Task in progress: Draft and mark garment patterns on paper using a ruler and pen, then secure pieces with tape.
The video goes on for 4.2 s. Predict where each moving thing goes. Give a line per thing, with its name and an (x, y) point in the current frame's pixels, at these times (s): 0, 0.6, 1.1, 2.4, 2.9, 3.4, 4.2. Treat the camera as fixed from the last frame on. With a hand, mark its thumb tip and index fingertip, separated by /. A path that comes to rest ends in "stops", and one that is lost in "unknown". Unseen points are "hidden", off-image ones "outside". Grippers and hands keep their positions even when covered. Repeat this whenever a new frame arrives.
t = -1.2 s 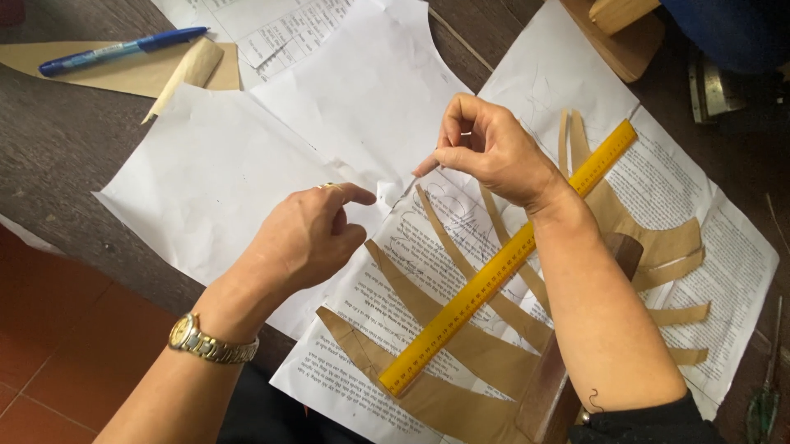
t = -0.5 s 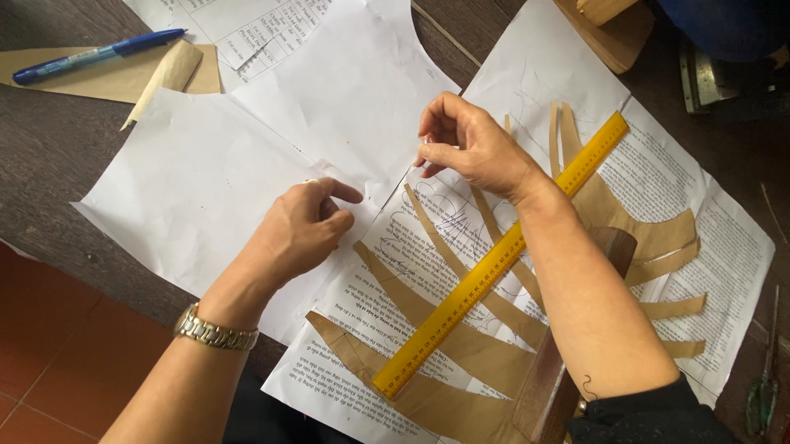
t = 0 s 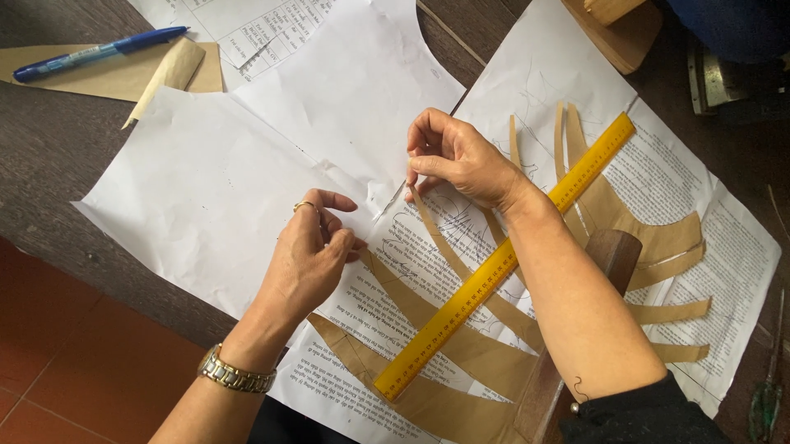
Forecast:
left hand: (344, 234)/(353, 211) (369, 261)/(355, 237) (353, 271)/(349, 249) (350, 258)/(341, 229) (352, 253)/(352, 232) (348, 251)/(350, 232) (352, 256)/(348, 198)
right hand: (401, 166)/(403, 149) (403, 180)/(405, 161) (403, 176)/(411, 166) (405, 178)/(403, 158) (405, 175)/(393, 170) (407, 176)/(395, 170) (408, 175)/(396, 163)

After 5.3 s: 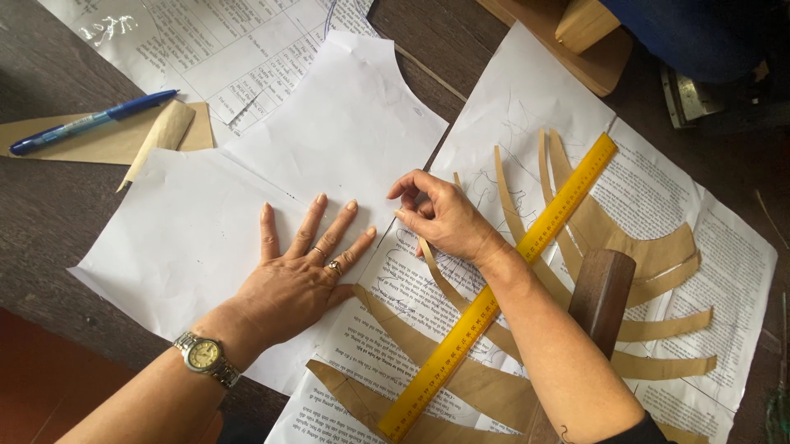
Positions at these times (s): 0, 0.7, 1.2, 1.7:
strip of clear tape: (379, 241) (382, 236) (378, 240) (393, 221)
left hand: (356, 293)/(373, 233) (356, 291)/(385, 241) (354, 295)/(388, 251) (345, 304)/(385, 253)
right hand: (398, 214)/(388, 196) (395, 213)/(392, 203) (394, 214)/(400, 202) (415, 200)/(419, 205)

